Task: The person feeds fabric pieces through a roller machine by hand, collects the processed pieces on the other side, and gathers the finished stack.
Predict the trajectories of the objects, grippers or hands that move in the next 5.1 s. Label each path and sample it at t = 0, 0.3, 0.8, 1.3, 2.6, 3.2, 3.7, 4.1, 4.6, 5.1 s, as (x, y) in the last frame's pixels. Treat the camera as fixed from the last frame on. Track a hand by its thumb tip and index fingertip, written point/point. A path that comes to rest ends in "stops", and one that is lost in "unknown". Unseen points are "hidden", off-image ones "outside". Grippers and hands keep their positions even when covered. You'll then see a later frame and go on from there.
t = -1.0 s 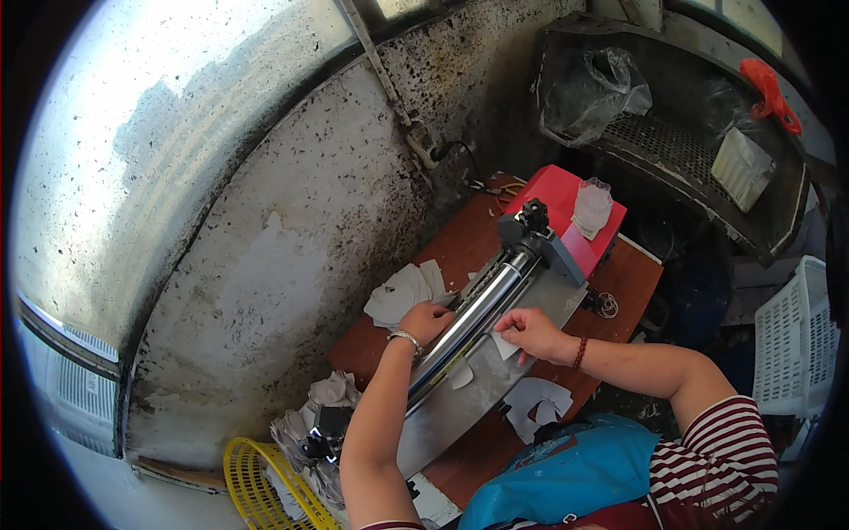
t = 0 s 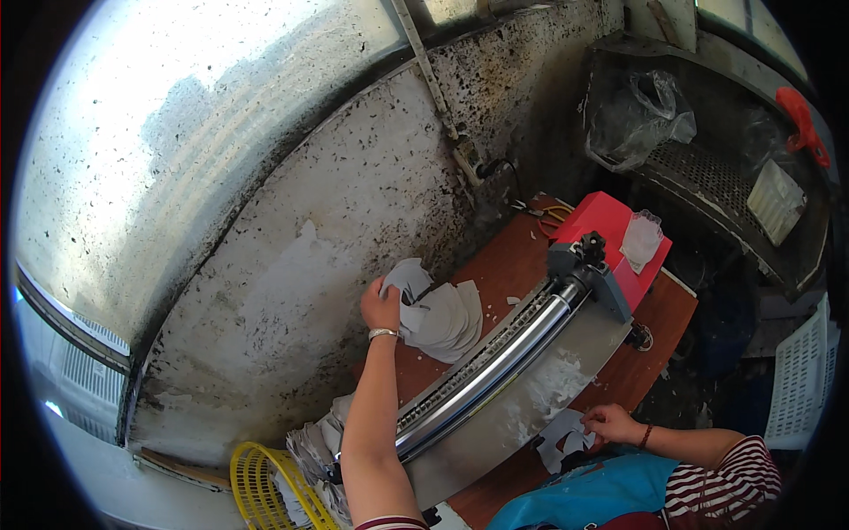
white curved fabric piece: (407, 282) (434, 305) hidden hidden hidden hidden hidden hidden hidden hidden
white curved fabric piece: (561, 429) (561, 432) (559, 430) (559, 434) (486, 317) (489, 317) (467, 301) hidden hidden hidden
white curved fabric piece: hidden hidden hidden hidden (534, 392) (547, 388) (541, 389) (506, 341) (476, 301) (450, 296)
white curved fabric piece: hidden hidden hidden hidden hidden (572, 437) (572, 437) (572, 437) (552, 438) (543, 410)
left hand: (394, 291)/(389, 278) (436, 331)/(444, 323) (443, 330)/(445, 323) (472, 352)/(479, 343) (465, 315)/(467, 309) (472, 319)/(465, 314) (449, 313)/(464, 299) (484, 333)/(478, 334) (456, 317)/(459, 308) (430, 314)/(438, 306)
right hand: (589, 425)/(584, 423) (585, 421)/(581, 420) (577, 428)/(578, 403) (580, 434)/(575, 426) (556, 370)/(555, 381) (561, 354)/(558, 355) (572, 385)/(565, 382) (554, 405)/(555, 399) (572, 429)/(573, 421) (564, 391)/(564, 392)

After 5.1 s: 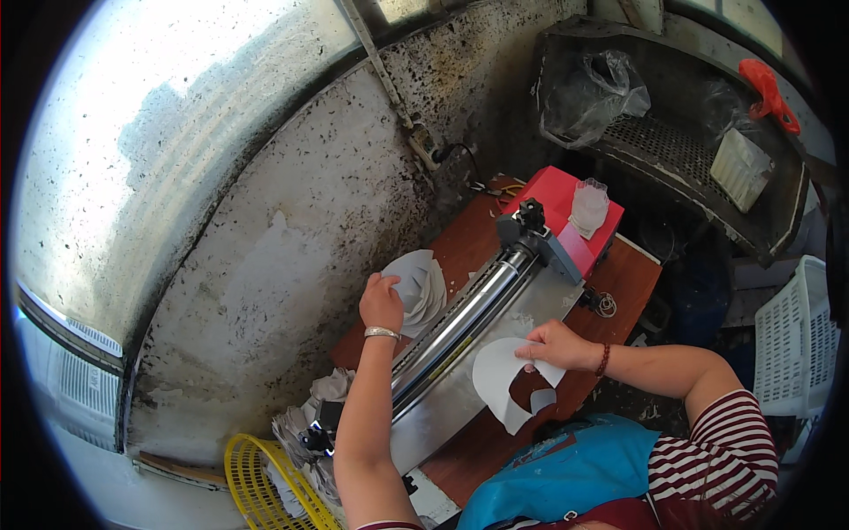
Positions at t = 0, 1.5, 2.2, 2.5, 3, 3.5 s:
stack of white fabric pieces: (419, 297) (378, 276) (356, 267) (342, 255) (568, 376) (581, 482)
left hand: (390, 289)/(398, 282) (430, 327)/(427, 295) (407, 294)/(395, 265) (346, 296)/(355, 282) (441, 394)/(446, 362) (463, 458)/(469, 440)
right hand: (521, 355)/(522, 357) (548, 396)/(548, 401) (547, 394)/(547, 396) (556, 393)/(554, 396) (535, 361)/(513, 361) (592, 361)/(587, 351)

